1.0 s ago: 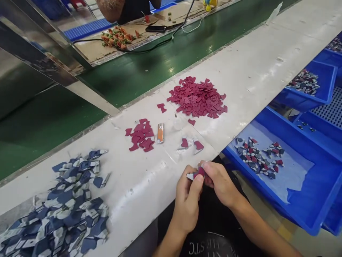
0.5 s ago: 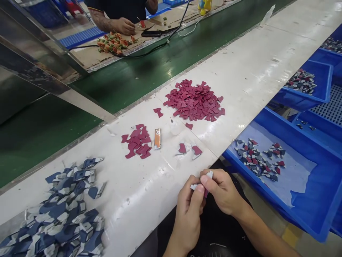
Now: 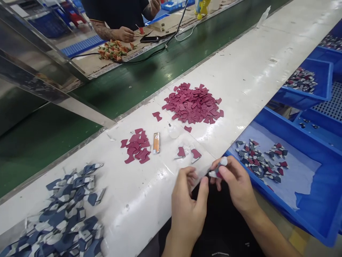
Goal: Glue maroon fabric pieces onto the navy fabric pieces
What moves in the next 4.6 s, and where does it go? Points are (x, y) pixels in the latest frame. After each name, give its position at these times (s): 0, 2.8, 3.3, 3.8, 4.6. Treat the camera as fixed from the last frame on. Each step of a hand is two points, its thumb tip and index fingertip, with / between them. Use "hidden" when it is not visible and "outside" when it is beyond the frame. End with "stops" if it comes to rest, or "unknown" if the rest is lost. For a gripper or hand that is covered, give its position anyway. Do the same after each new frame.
clear glue bottle: (173, 131) hidden hidden (166, 152) (175, 141)
navy piece with grey tips: (94, 198) (94, 198) (132, 186) (138, 183) (162, 164)
left hand: (202, 176)/(196, 170) (122, 194)/(103, 186) (143, 196)/(129, 180) (150, 194)/(130, 181) (179, 185)/(176, 179)

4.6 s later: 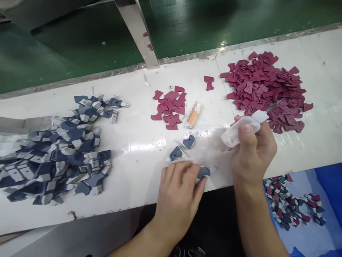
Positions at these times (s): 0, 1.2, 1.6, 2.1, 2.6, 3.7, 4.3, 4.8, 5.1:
clear glue bottle: (242, 130) (258, 162) (253, 162) (259, 168) (260, 164) (252, 156) (251, 163) (276, 160) (274, 161)
navy piece with grey tips: (203, 172) (214, 163) (213, 164) (213, 163) (212, 163) (212, 162) (212, 162) (216, 159) (216, 160)
left hand: (197, 175)/(199, 168) (214, 169)/(209, 163) (215, 169)/(208, 163) (214, 168)/(208, 164) (213, 167)/(209, 163) (211, 166)/(209, 163) (211, 166)/(209, 162) (218, 167)/(212, 161) (187, 162)/(180, 151)
right hand: (240, 123)/(234, 124) (241, 158)/(246, 172) (240, 157)/(243, 169) (245, 162)/(250, 170) (244, 157)/(252, 166) (239, 151)/(242, 156) (234, 157)/(242, 158) (266, 156)/(260, 167) (264, 155)/(261, 165)

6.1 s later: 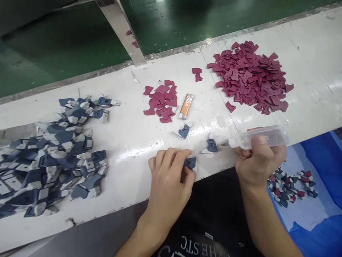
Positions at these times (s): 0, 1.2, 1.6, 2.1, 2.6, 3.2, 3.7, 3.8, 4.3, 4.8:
clear glue bottle: (260, 138) (235, 158) (235, 163) (239, 158) (232, 153) (231, 157) (254, 153) (259, 153) (264, 153) (266, 156)
navy piece with grey tips: (190, 163) (200, 162) (200, 162) (200, 162) (200, 162) (200, 162) (202, 155) (205, 150) (208, 143) (208, 143)
navy piece with grey tips: (184, 131) (184, 131) (184, 131) (184, 131) (184, 131) (184, 131) (184, 131) (184, 131) (180, 141) (209, 163)
left hand: (181, 164)/(192, 155) (202, 167)/(196, 166) (203, 166)/(196, 167) (203, 166)/(196, 167) (200, 166)/(196, 166) (201, 165)/(196, 167) (204, 159)/(199, 160) (206, 158)/(201, 155) (184, 147)/(179, 143) (206, 168)/(208, 160)
right hand: (250, 134)/(250, 142) (225, 157)/(227, 158) (224, 160)/(227, 165) (227, 154)/(233, 162) (220, 148)/(225, 154) (218, 153)/(226, 154) unknown

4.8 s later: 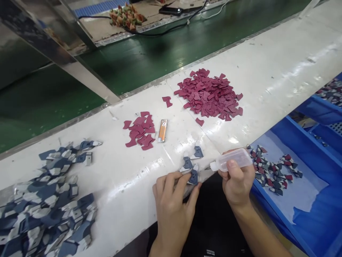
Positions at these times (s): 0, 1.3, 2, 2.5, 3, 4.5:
clear glue bottle: (232, 160) (220, 165) (221, 156) (216, 155) (217, 160) (187, 122)
navy piece with grey tips: (193, 177) (194, 169) (194, 170) (194, 170) (194, 170) (190, 170)
left hand: (193, 182)/(192, 175) (196, 174)/(192, 168) (196, 174)/(192, 170) (195, 174)/(191, 170) (196, 174)/(192, 170) (189, 172)/(185, 169)
right hand: (226, 158)/(225, 159) (209, 164)/(217, 168) (209, 155)/(218, 160) (204, 155)/(213, 157) (205, 160)/(213, 162) (185, 131)/(182, 115)

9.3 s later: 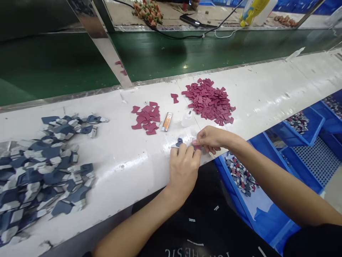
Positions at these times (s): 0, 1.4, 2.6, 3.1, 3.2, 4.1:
navy piece with grey tips: (196, 146) (200, 134) stops
navy piece with grey tips: hidden (181, 155) (196, 157) (196, 155) (195, 155) (196, 158)
flat maroon piece: (197, 146) (201, 134) stops
flat maroon piece: hidden (217, 147) (198, 154) (197, 154) (196, 155) (197, 157)
left hand: (191, 154)/(196, 156) (181, 163)/(176, 154) (195, 161)/(193, 164) (194, 162)/(199, 159) (193, 162)/(199, 160) (193, 161)/(196, 165)
right hand: (185, 148)/(202, 148) (217, 151)/(214, 147) (199, 150)/(201, 154) (197, 151)/(201, 155) (196, 151)/(201, 156) (190, 151)/(199, 157)

